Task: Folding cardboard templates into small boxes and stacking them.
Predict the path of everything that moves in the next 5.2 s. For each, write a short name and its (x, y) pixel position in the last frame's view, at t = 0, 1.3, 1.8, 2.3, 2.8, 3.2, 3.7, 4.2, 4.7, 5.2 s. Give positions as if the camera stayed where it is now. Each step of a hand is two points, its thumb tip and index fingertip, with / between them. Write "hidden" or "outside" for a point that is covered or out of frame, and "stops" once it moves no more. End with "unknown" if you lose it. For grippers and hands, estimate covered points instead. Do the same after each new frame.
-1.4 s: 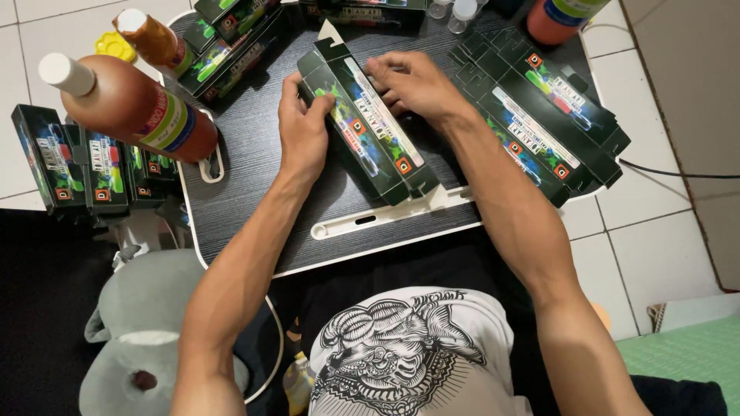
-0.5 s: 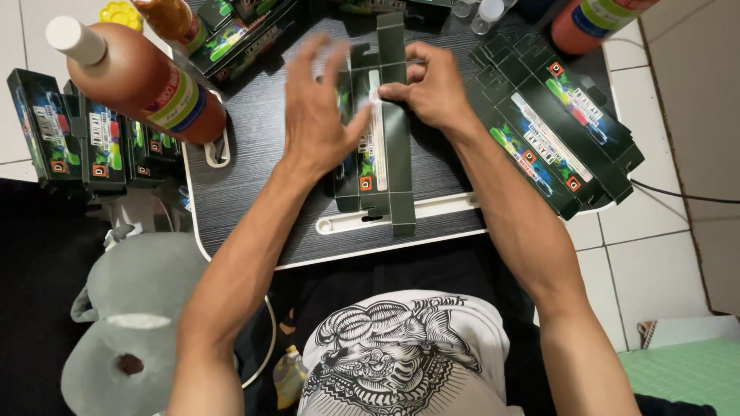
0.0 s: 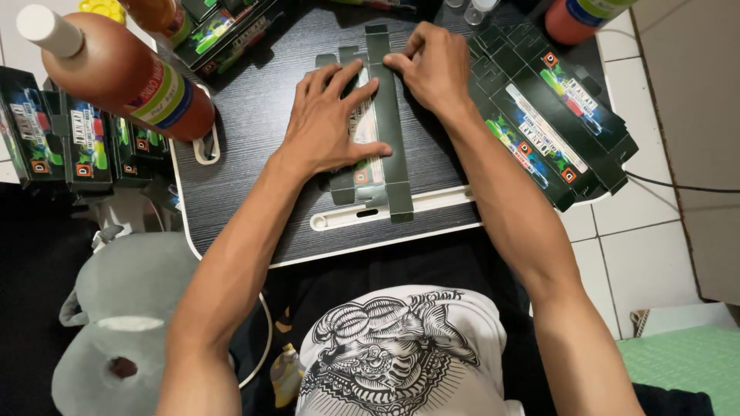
dark green printed cardboard box template with white inside: (368, 125) (366, 126) (367, 128) (367, 127) (366, 126) (366, 127) (366, 127) (363, 127) (358, 125) (365, 99)
left hand: (389, 153)/(377, 81) (389, 177)/(377, 83) (388, 178)/(377, 84) (387, 177)/(377, 84) (387, 176)/(375, 82) (386, 175)/(376, 84) (374, 111)/(340, 40) (354, 102)/(315, 45) (352, 92)/(323, 55) (329, 56)/(324, 32)
right hand: (383, 58)/(409, 59) (396, 190)/(430, 176) (394, 169)/(423, 145) (387, 127)/(419, 104) (378, 81)/(415, 69) (377, 60)/(409, 72) (378, 56)/(416, 70) (381, 54)/(415, 68) (354, 209)/(352, 146) (414, 163)/(409, 133)

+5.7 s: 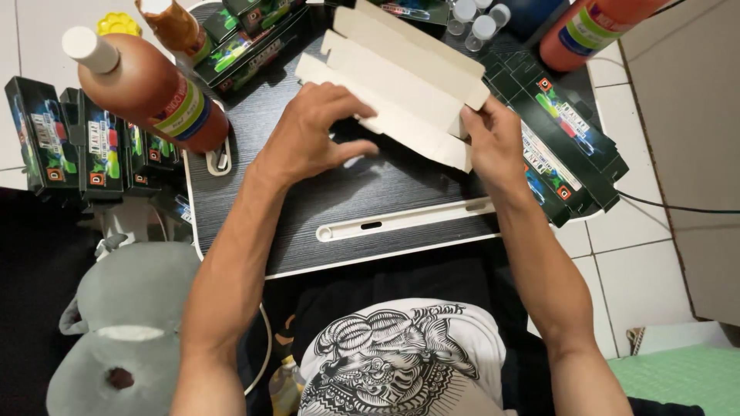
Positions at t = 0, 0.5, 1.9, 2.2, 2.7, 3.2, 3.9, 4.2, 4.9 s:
dark green printed cardboard box template with white inside: (395, 88) (375, 99) (364, 98) (364, 101) (366, 99) (380, 112) (368, 141) stops
left hand: (378, 149)/(371, 118) (375, 156)/(372, 139) (374, 131)/(375, 111) (381, 134)/(372, 131) (369, 154)/(376, 111) (345, 130)/(327, 102) (335, 119)/(332, 98) (345, 115)/(349, 105) (384, 154)/(354, 139)
right hand: (464, 105)/(456, 95) (434, 99)/(431, 87) (394, 129)/(395, 127) (393, 128)/(395, 124) (396, 124)/(399, 123) (426, 106)/(444, 100) (395, 95)/(398, 78) (402, 78)/(405, 92) (384, 127)/(373, 104)

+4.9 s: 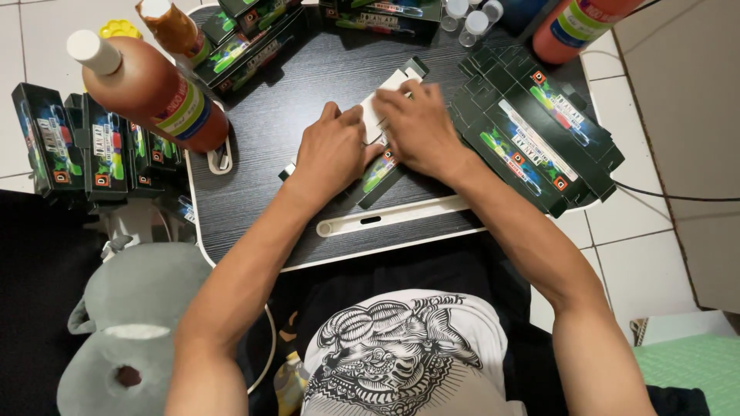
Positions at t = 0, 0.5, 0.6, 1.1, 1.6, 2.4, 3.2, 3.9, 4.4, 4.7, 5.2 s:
left hand: (384, 150)/(353, 136) (373, 147)/(353, 125) (374, 148)/(351, 127) (356, 118)/(363, 104) (348, 119)/(330, 127) (313, 160)/(316, 143) (351, 111)/(338, 118) (340, 117)/(339, 116) (388, 179)/(364, 130) (387, 167)/(365, 110) (391, 172)/(356, 120)
right hand: (383, 123)/(372, 101) (380, 121)/(366, 107) (391, 112)/(375, 95) (393, 110)/(374, 89) (386, 109)/(370, 93) (403, 84)/(394, 71) (403, 98)/(391, 60) (394, 81)/(399, 88) (403, 126)/(389, 111) (376, 144)/(359, 101) (392, 96)/(383, 83)

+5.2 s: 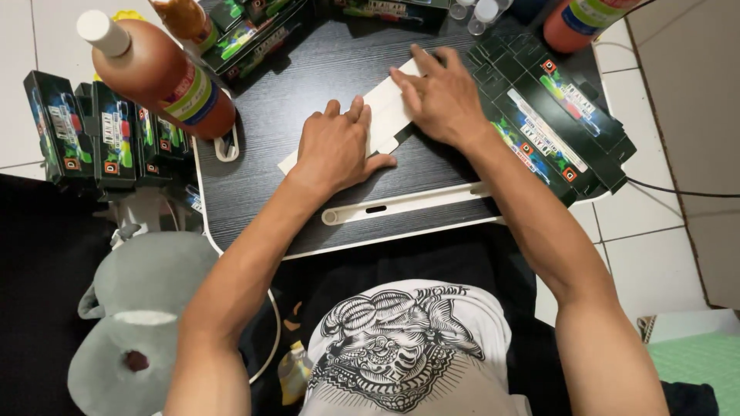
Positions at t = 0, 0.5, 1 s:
dark green printed cardboard box template with white inside: (375, 120) (373, 138) (370, 138)
left hand: (397, 162)/(362, 109) (372, 111)/(350, 115) (364, 131)/(326, 109)
right hand: (399, 85)/(391, 72) (389, 101)/(385, 79) (386, 103)/(385, 77)

